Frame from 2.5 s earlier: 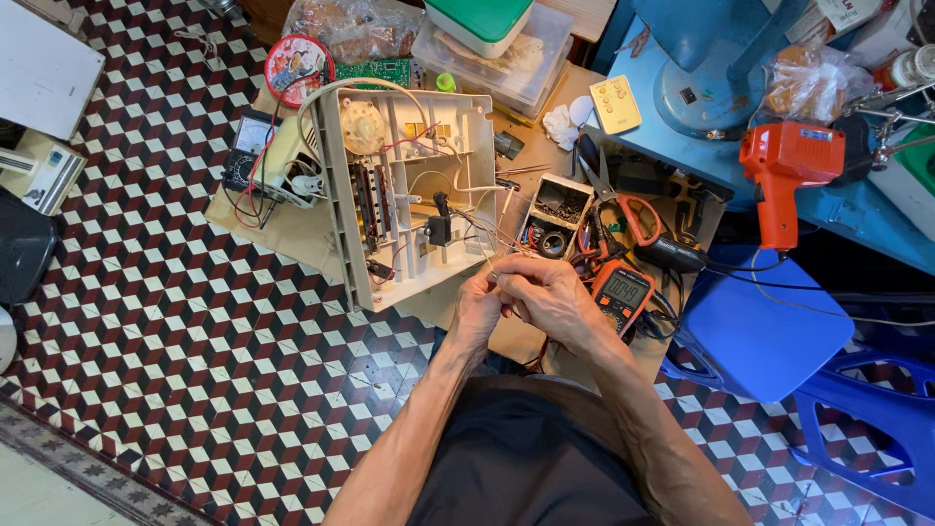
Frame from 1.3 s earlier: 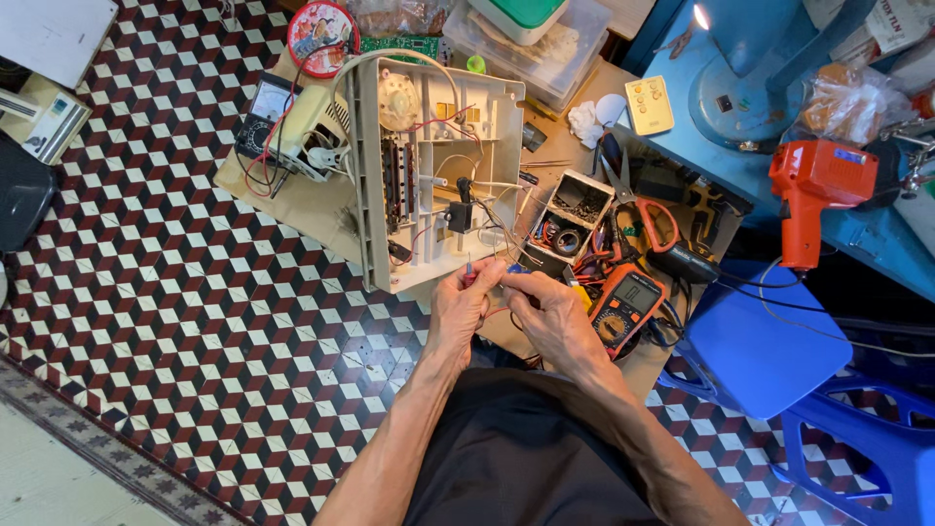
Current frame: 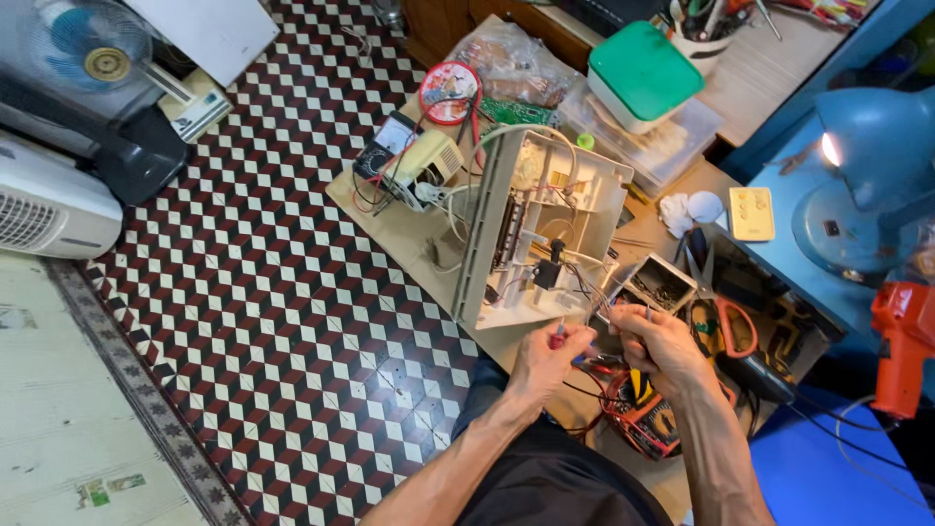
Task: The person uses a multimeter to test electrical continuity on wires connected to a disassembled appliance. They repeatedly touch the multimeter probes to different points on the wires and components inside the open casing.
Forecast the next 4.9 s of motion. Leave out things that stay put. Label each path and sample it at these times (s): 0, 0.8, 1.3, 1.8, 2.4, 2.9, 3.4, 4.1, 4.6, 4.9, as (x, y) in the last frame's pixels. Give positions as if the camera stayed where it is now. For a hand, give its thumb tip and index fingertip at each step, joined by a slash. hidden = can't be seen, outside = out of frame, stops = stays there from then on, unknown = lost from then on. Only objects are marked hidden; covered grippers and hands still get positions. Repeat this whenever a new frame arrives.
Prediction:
red multimeter probe: (557, 339) (541, 335) (549, 334) (554, 333) (536, 332) (544, 332) (547, 328) (536, 324) (538, 326) (548, 326)
black multimeter probe: (647, 316) (682, 339) (681, 340) (624, 350) (605, 357) (610, 340) (602, 332) (622, 313) stops
left hand: (586, 335)/(589, 339) (572, 329)/(575, 328) (582, 328)/(584, 330) (578, 319)/(577, 333) (575, 326)/(579, 317) (582, 324)/(588, 319) (585, 319)/(594, 317) (571, 317)/(577, 312) (574, 318)/(578, 313) (586, 322)/(588, 314)
right hand: (619, 315)/(615, 319) (646, 317)/(646, 324) (652, 317)/(640, 325) (598, 331)/(587, 339) (614, 329)/(597, 315) (618, 318)/(601, 306) (610, 315)/(596, 310) (630, 299)/(613, 283) (626, 302)/(609, 284) (622, 300)/(606, 286)

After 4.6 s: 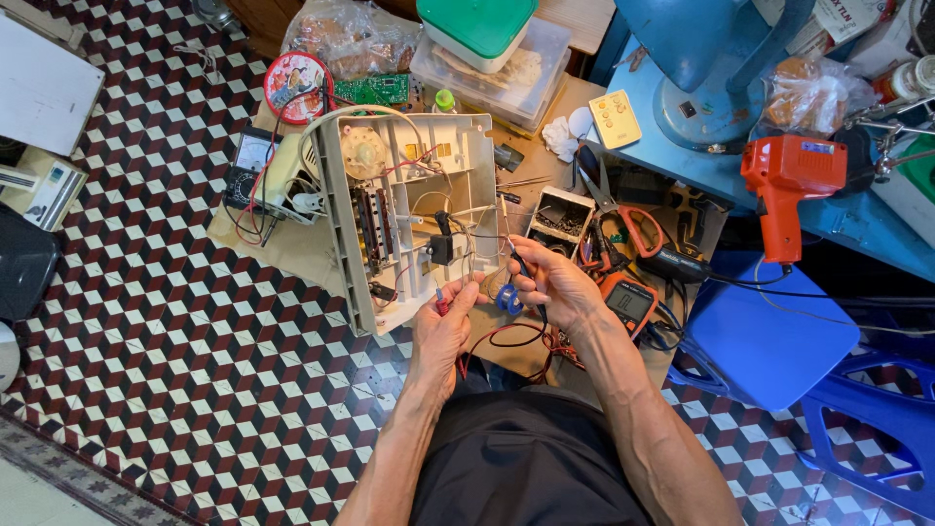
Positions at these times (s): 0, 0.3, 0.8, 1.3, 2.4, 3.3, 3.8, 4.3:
red multimeter probe: (443, 305) (453, 302) (474, 322) (495, 342) (498, 335) (468, 315) (460, 301) (452, 303)
left hand: (473, 286)/(479, 278) (486, 285)/(490, 275) (464, 288)/(488, 284) (496, 307)/(503, 292) (505, 296)/(512, 289) (493, 284)/(493, 281) (490, 286)/(494, 284) (479, 283)/(486, 290)
right hand: (524, 250)/(506, 236) (521, 249)/(505, 238) (522, 249)/(506, 238) (522, 253)/(508, 242) (520, 257)/(505, 245) (521, 249)/(505, 238) (501, 260)/(496, 269) (498, 259)/(499, 266)

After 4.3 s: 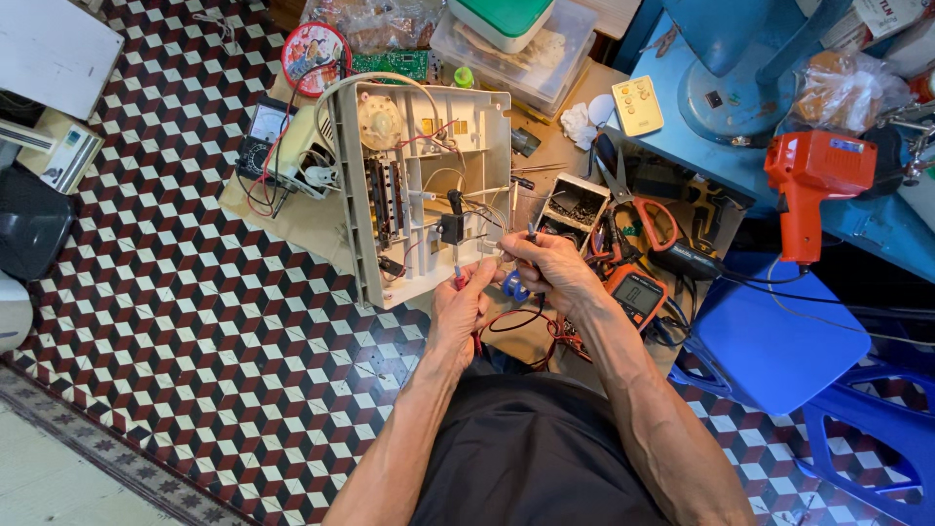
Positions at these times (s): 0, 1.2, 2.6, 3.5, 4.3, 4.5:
red multimeter probe: (460, 282) (465, 290) (451, 300) (452, 307) stops
black multimeter probe: (532, 238) (540, 256) (546, 260) (559, 253) (569, 256) (568, 256)
left hand: (488, 263)/(496, 271) (490, 266)/(501, 270) (480, 273)/(484, 284) (480, 284)/(485, 294) stops
right hand: (509, 241)/(509, 249) (512, 241)/(514, 252) (523, 240)/(520, 249) (531, 244)/(517, 242) (539, 241)/(534, 242) (541, 240)/(533, 243)

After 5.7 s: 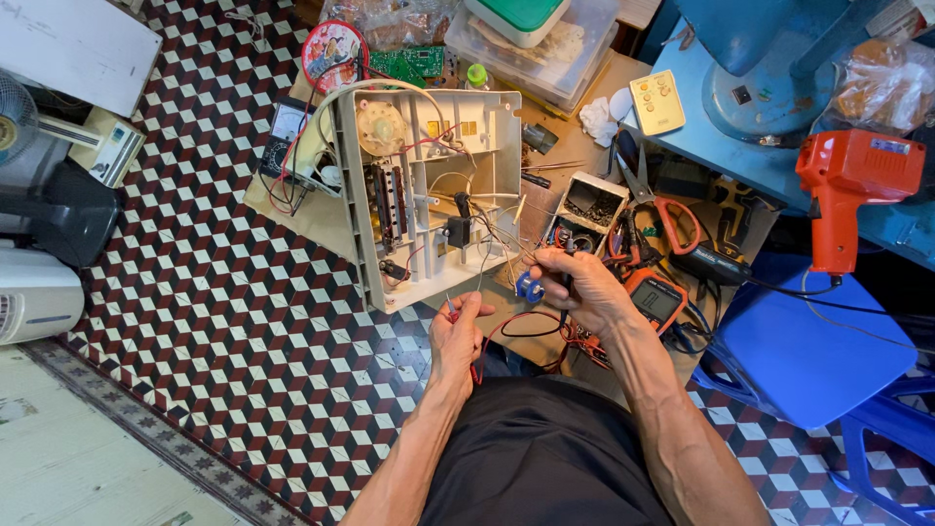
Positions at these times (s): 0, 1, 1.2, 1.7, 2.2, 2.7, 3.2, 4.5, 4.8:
red multimeter probe: (453, 314) (453, 312) (453, 311) (454, 313) (452, 313) (476, 323) (504, 334) (494, 321) (494, 318)
black multimeter probe: (568, 269) (573, 274) (572, 277) (562, 267) (585, 259) (583, 261) (580, 260) (583, 256) (587, 267)
left hand: (474, 296)/(479, 301) (477, 295)/(481, 303) (477, 294)/(480, 299) (476, 292)/(479, 297) (476, 291)/(482, 299) (490, 294)/(512, 301) (501, 289)/(522, 283) (501, 278)/(518, 272) (506, 276)/(520, 267)
right hand: (544, 251)/(534, 269) (572, 231)/(535, 251) (556, 243)/(542, 255) (529, 266)/(524, 269) (555, 243)/(551, 254) (550, 246)/(550, 262) (552, 243)/(558, 264) (551, 242)/(560, 264) (576, 229)/(563, 242)

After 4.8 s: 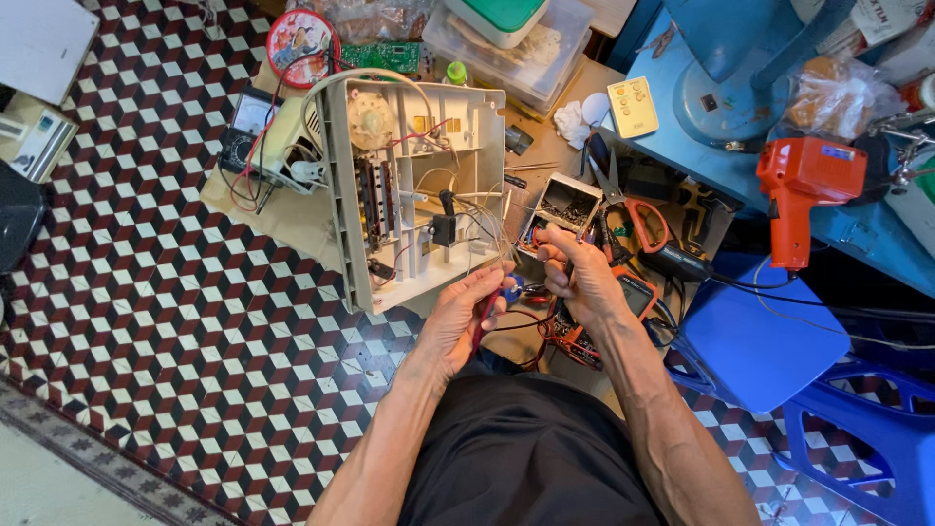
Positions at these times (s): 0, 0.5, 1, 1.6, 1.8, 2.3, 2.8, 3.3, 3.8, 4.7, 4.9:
red multimeter probe: (482, 317) (468, 311) (468, 290) (464, 295) (462, 300) (456, 311) hidden hidden hidden hidden hidden
black multimeter probe: (570, 263) (559, 261) (575, 296) (562, 347) (537, 322) (499, 287) (500, 276) (502, 270) (492, 281) (500, 273) (506, 273)
bunch of thin appliance wires: (488, 224) (478, 223) (468, 220) (468, 220) (468, 220) (481, 235) stops
left hand: (493, 274)/(505, 265) (484, 267)/(495, 261) (479, 263)/(493, 261) (479, 276)/(493, 273) (478, 274)/(491, 271) (469, 277)/(482, 272) (477, 285)/(491, 283) (479, 283)/(493, 282) (486, 272)/(499, 270) stops
right hand: (559, 226)/(545, 240) (562, 234)/(546, 229) (582, 273)/(576, 260) (569, 313)/(568, 297) (541, 289)/(529, 278) (512, 264)/(495, 251) (510, 254)/(501, 241) (512, 253)/(500, 238) (495, 259)/(486, 243) (507, 255)/(497, 239) (509, 255)/(497, 239)

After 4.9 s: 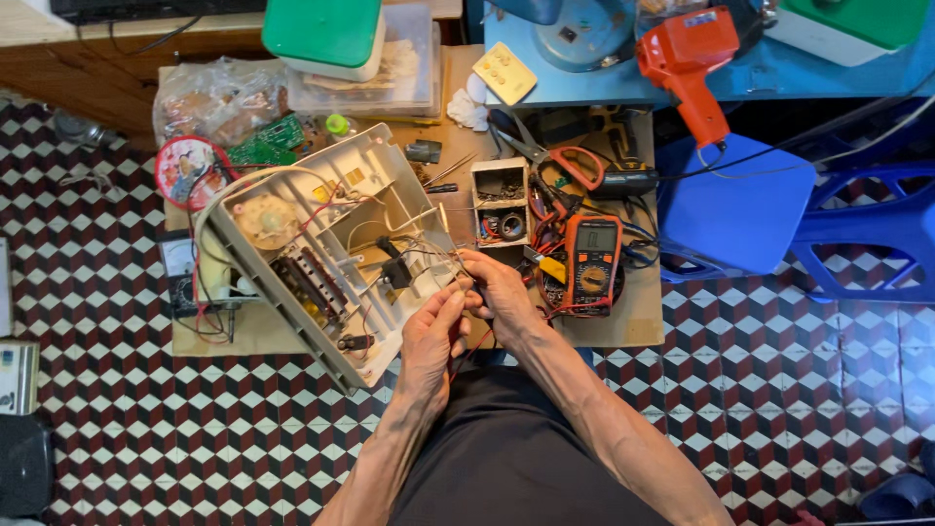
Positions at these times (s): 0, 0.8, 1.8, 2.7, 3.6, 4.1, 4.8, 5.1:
red multimeter probe: hidden hidden hidden hidden (453, 360) (477, 355) (481, 348) (482, 347)
black multimeter probe: (476, 283) (476, 289) (477, 291) (470, 285) (460, 262) (465, 258) stops
bunch of thin appliance wires: (435, 256) (434, 258) (434, 259) (424, 272) stops
left hand: (458, 296)/(469, 283) (463, 294)/(476, 282) (465, 297)/(478, 287) (433, 322)/(446, 307) (441, 331)/(447, 313) (464, 324)/(474, 305) (466, 318)/(481, 300) (467, 313)/(480, 302)
right hand: (471, 266)/(453, 255) (470, 265)/(459, 254) (472, 261)/(458, 257) (465, 263)/(453, 257) (447, 274)/(447, 278) (455, 275)/(454, 279) stops

